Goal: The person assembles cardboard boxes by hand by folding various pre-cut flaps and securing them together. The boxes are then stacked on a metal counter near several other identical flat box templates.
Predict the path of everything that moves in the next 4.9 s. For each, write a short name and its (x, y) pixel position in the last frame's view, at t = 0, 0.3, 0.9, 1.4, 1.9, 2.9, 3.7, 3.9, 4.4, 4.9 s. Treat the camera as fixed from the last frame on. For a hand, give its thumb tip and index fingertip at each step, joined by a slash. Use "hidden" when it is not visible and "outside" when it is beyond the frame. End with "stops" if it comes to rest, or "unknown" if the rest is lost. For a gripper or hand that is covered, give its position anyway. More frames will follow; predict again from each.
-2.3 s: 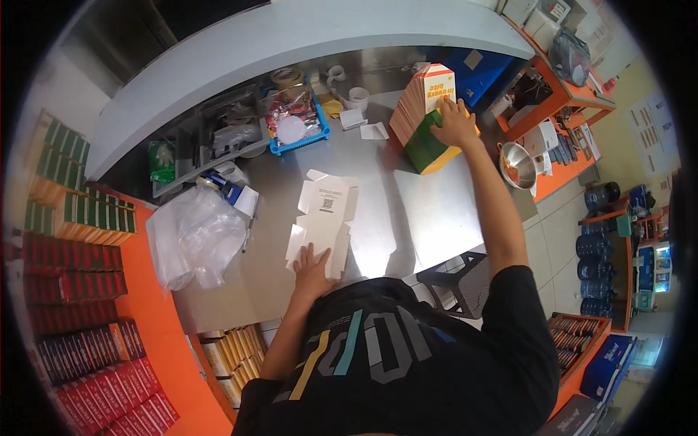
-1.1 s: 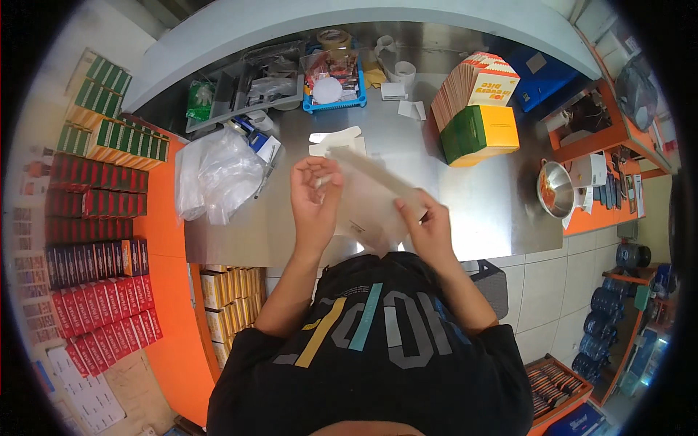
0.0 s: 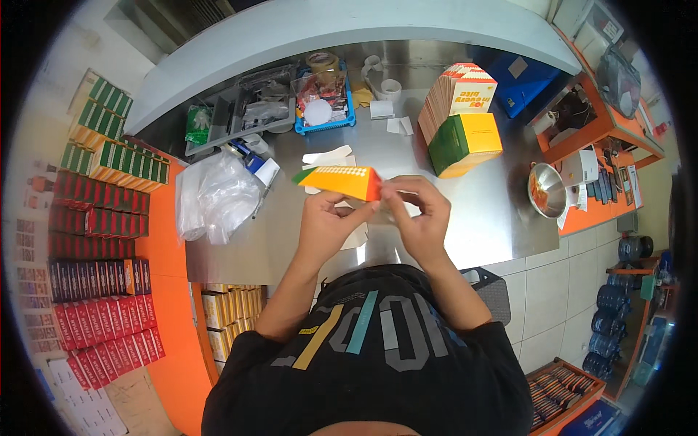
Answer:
printed cardboard food box: (354, 196) (352, 203) (349, 201) (353, 198) (372, 199) (397, 183) (421, 203) (423, 179) (342, 159) (330, 226)
left hand: (370, 200)/(368, 183) (368, 212)/(367, 189) (355, 211)/(349, 205) (356, 208)/(354, 198) (326, 182)/(300, 162) (363, 195)/(363, 178) (386, 199)/(378, 184) (361, 185)/(350, 165) (366, 201)/(348, 181) (363, 207)/(367, 192)
right hand: (387, 189)/(389, 182) (384, 199)/(384, 196) (376, 208)/(379, 207) (380, 213)/(383, 208) (405, 198)/(410, 192) (386, 205)/(385, 198) (391, 200)/(398, 192) (370, 221)/(378, 218) (395, 197)/(391, 180) (395, 194)/(396, 192)

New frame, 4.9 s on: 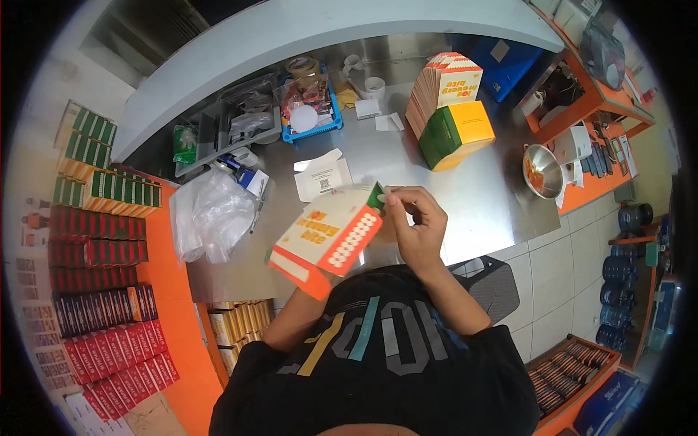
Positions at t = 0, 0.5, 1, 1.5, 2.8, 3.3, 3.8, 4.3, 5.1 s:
printed cardboard food box: (329, 234) (329, 237) (348, 224) (355, 223) (395, 194) (419, 190) (426, 181) (425, 192) (413, 221)
left hand: (360, 211)/(362, 195) (368, 215)/(369, 195) (374, 217)/(370, 202) (384, 223)/(375, 206) (336, 198)/(333, 184) (371, 211)/(374, 189) (372, 209)/(373, 193) (370, 195)/(366, 178) (373, 205)/(364, 189)
right hand: (391, 194)/(392, 192) (386, 198)/(384, 201) (393, 195)/(389, 201) (388, 217)/(393, 209) (420, 185)/(426, 194) (384, 196)/(389, 196) (392, 186)/(390, 181) (386, 199)/(384, 188) (375, 219)/(367, 201)

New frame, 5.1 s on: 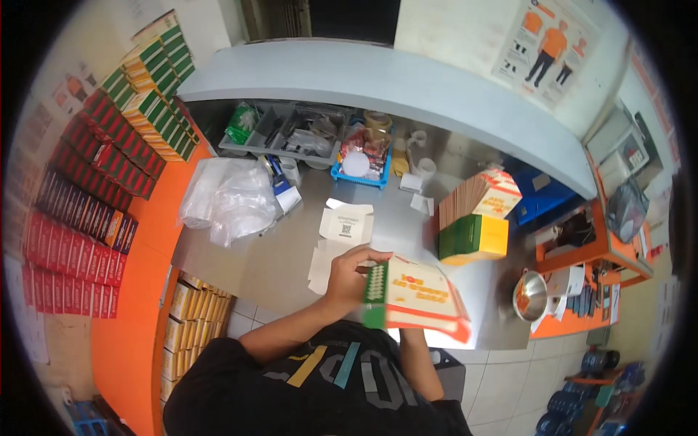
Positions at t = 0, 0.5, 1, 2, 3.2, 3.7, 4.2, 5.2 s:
printed cardboard food box: (414, 294) (359, 259) (305, 265) (286, 255) (279, 254) (296, 248) (308, 259) (319, 263)
left hand: (390, 268)/(389, 252) (341, 254)/(336, 251) (297, 215)/(306, 219) (296, 243)/(296, 235) (297, 258)/(297, 248) (293, 242)/(287, 233) (290, 228)/(289, 222) (299, 241)/(299, 228)
right hand: (384, 280)/(383, 263) (392, 249)/(415, 228) (326, 248)/(317, 235) (306, 241)/(309, 239) (304, 260)/(306, 253) (322, 248)/(326, 248) (343, 234)/(346, 239) (310, 245)/(312, 240)

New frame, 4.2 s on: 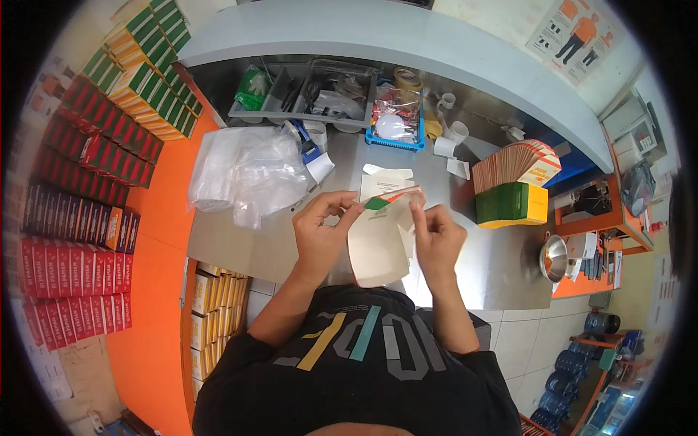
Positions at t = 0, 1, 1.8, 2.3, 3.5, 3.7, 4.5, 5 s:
printed cardboard food box: (380, 238) (394, 241) (407, 236) (370, 260) (360, 212) (376, 217) (534, 192) (515, 188)
left hand: (357, 204)/(356, 197) (369, 219)/(368, 204) (364, 221)/(360, 209) (355, 208)/(352, 199) (379, 237)/(378, 204) (368, 215)/(371, 196) (382, 270)/(395, 224) (384, 263)/(393, 226)
right hand: (414, 207)/(415, 213) (382, 222)/(383, 216) (373, 227)/(372, 217) (395, 225)/(390, 212) (372, 249)/(386, 207) (386, 276)/(428, 203) (531, 185)/(557, 178) (512, 179)/(546, 172)

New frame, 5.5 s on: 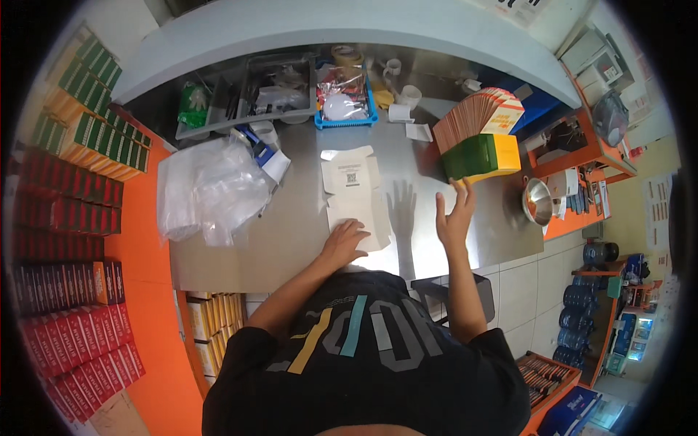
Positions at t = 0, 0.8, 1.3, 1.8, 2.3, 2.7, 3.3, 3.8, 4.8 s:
printed cardboard food box: (354, 198) (353, 197) (314, 178) (331, 204) (320, 213) (349, 224) (364, 217) (378, 214) (404, 190)
left hand: (366, 253)/(369, 232) (348, 185)/(350, 187) (356, 201)/(338, 160) (322, 193)/(321, 183) (328, 211)/(321, 198) (324, 208)/(318, 194) (330, 207)/(330, 196) (282, 188)/(257, 175) (320, 207)/(315, 204)
right hand: (441, 192)/(454, 178) (361, 243)/(372, 208) (352, 209)/(354, 170) (361, 198)/(361, 192) (340, 199)/(339, 203) (340, 201)/(341, 202) (348, 212)/(350, 209) (364, 205)/(372, 196) (358, 212)/(362, 199)

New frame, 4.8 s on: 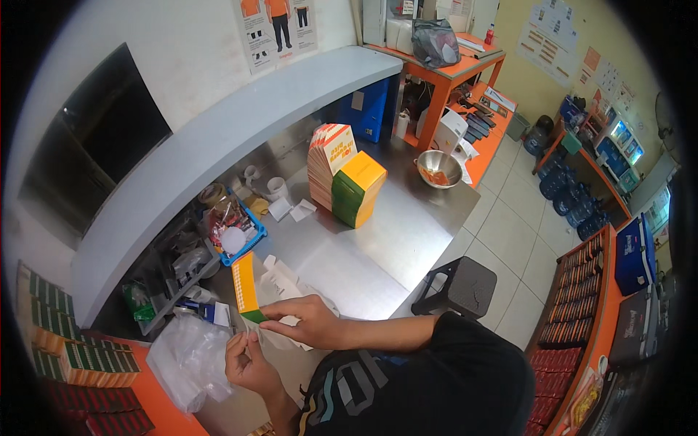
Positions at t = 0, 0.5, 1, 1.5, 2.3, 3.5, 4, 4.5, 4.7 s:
printed cardboard food box: (260, 300) (262, 300) (281, 302) (284, 293) (273, 289) (262, 270) (249, 332) (250, 357) (251, 355)
left hand: (252, 332)/(246, 333) (250, 332)/(247, 334) (269, 325)/(263, 326) (272, 318)/(264, 317) (273, 317)/(258, 312) (274, 317)/(248, 322) (260, 312)/(258, 308) (268, 331)/(248, 319) (269, 329)/(249, 319)
right hand: (267, 323)/(264, 312) (265, 325)/(262, 317) (283, 317)/(280, 313) (286, 312)/(285, 305) (283, 306)/(279, 302) (284, 282)/(281, 260) (281, 306)/(268, 298) (272, 318)/(271, 312) (274, 316)/(271, 308)

